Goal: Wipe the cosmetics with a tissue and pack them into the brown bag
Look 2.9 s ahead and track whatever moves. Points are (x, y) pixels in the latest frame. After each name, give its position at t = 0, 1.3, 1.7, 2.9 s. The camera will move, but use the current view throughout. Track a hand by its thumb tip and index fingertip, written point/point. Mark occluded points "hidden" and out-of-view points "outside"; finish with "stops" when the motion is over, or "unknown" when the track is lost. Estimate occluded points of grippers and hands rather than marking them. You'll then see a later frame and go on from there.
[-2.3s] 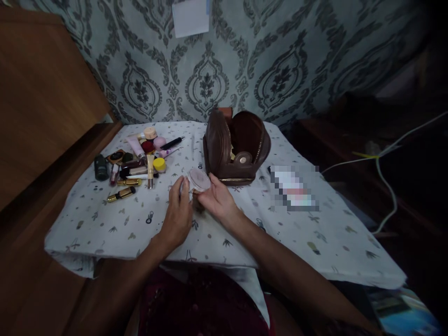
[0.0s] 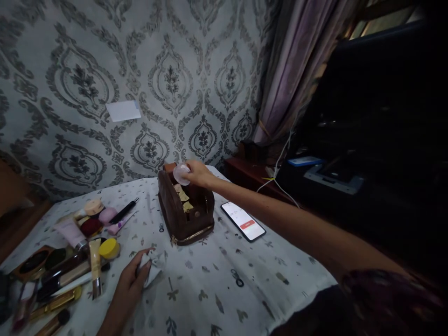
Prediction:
right hand: (180, 175)/(183, 173) (181, 185)/(180, 180) (183, 188)/(182, 182) (183, 184)/(180, 182)

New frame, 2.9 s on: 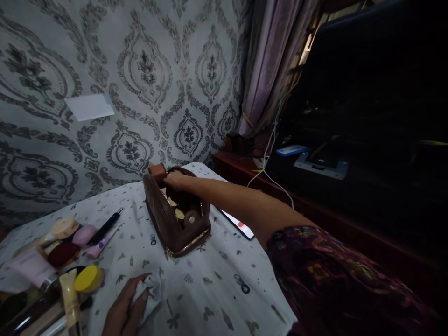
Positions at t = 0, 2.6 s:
white tissue: (148, 293) (144, 301)

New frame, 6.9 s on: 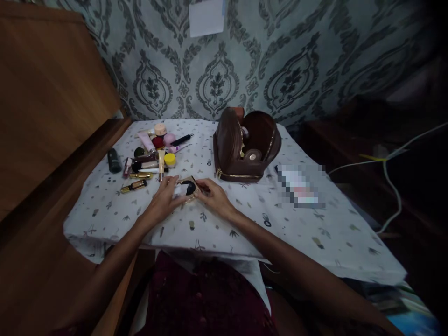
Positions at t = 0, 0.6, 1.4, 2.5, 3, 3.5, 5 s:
white tissue: (178, 189) (178, 183) (193, 180) (178, 191) (182, 193) (180, 189) (175, 185)
left hand: (185, 194)/(182, 177) (181, 184)/(183, 182) (192, 184)/(200, 179) (178, 196)/(181, 183) (177, 201)/(184, 187) (176, 193)/(183, 181) (176, 187)/(181, 180)
right hand: (195, 192)/(194, 184) (188, 201)/(190, 178) (195, 200)/(197, 168) (190, 202)/(185, 174) (195, 204)/(191, 172) (193, 206)/(191, 175) (188, 201)/(185, 170)

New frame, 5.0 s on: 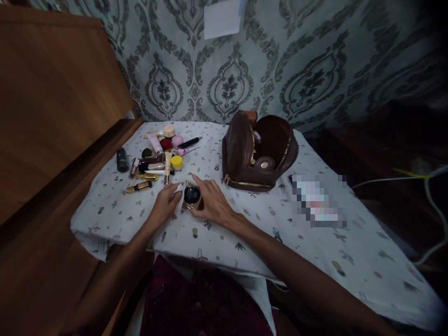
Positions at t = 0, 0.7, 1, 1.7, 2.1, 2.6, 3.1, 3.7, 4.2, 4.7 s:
white tissue: (179, 189) (175, 191) (190, 194) (178, 199) (180, 198) (193, 195) (192, 197) (187, 198) (186, 197) (198, 198)
square gold and black compact: (192, 196) (190, 193) (197, 192) (191, 191) (195, 186) (203, 193) (205, 192) (199, 189) (201, 187) (211, 194)
left hand: (180, 191)/(186, 184) (172, 195)/(180, 181) (181, 200)/(195, 185) (177, 193)/(183, 183) (178, 192)/(183, 181) (183, 199)/(198, 183) (186, 198)/(194, 179) (187, 201)/(190, 184) (182, 193)/(188, 175) (192, 201)/(204, 180)
right hand: (191, 207)/(190, 174) (192, 200)/(193, 187) (196, 200)/(193, 190) (196, 196)/(194, 184) (200, 190)/(201, 181) (196, 197)/(198, 192) (199, 194)/(198, 188) (199, 192)/(201, 186) (202, 195)/(208, 187) (203, 198)/(203, 189)

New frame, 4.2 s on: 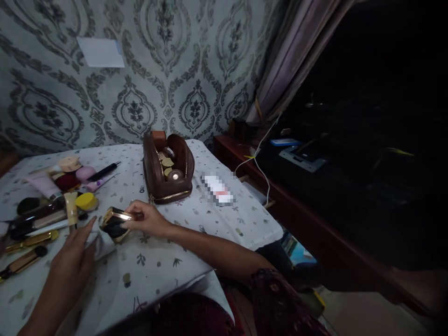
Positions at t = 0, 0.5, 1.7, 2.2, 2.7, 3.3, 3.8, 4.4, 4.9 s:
white tissue: (100, 242) (116, 236) (113, 240) (120, 244) (115, 246) (119, 236) (125, 246) (112, 236) (120, 227)
square gold and black compact: (117, 222) (134, 222) (135, 222) (128, 225) (132, 220) (133, 222) (132, 223) (127, 218) (132, 212)
left hand: (93, 240)/(97, 214) (111, 243)/(117, 213) (104, 244)/(114, 216) (114, 248)/(115, 233) (110, 244)/(108, 229) (110, 238)/(114, 216) (117, 243)/(120, 238) (108, 233)/(110, 216) (105, 242)/(114, 212)
right hand: (117, 231)/(127, 217) (124, 233)/(123, 221) (128, 235)/(130, 220) (128, 234)/(125, 221) (132, 220)/(130, 210) (129, 234)/(127, 218) (129, 232)/(129, 221) (133, 216)/(136, 212) (133, 208)/(133, 205)

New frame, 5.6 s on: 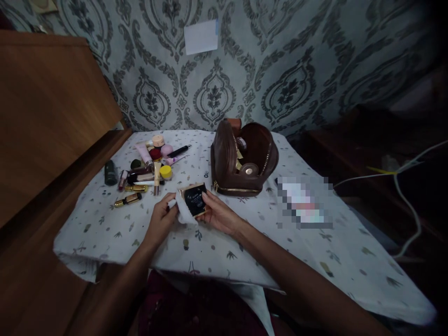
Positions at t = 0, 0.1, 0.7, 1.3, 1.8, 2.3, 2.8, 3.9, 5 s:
white tissue: (183, 210) (181, 211) (183, 204) (185, 197) (203, 207) (184, 202) (203, 191) (206, 190) (206, 195)
square gold and black compact: (195, 201) (192, 205) (201, 198) (196, 202) (195, 195) (210, 179) (214, 166) (250, 121) (244, 141)
left hand: (181, 203)/(187, 196) (184, 201)/(188, 191) (193, 211)/(201, 209) (179, 199)/(188, 188) (192, 213)/(206, 206) (176, 201)/(187, 196) (209, 184)/(208, 169) (213, 180)/(216, 182) (213, 185)/(214, 187)
right hand: (200, 194)/(194, 193) (198, 199)/(191, 202) (206, 186)/(194, 193) (204, 187)/(191, 189) (206, 184)/(197, 187) (216, 176)/(211, 171) (218, 158)/(219, 149) (245, 120)/(243, 124) (246, 151)/(244, 141)

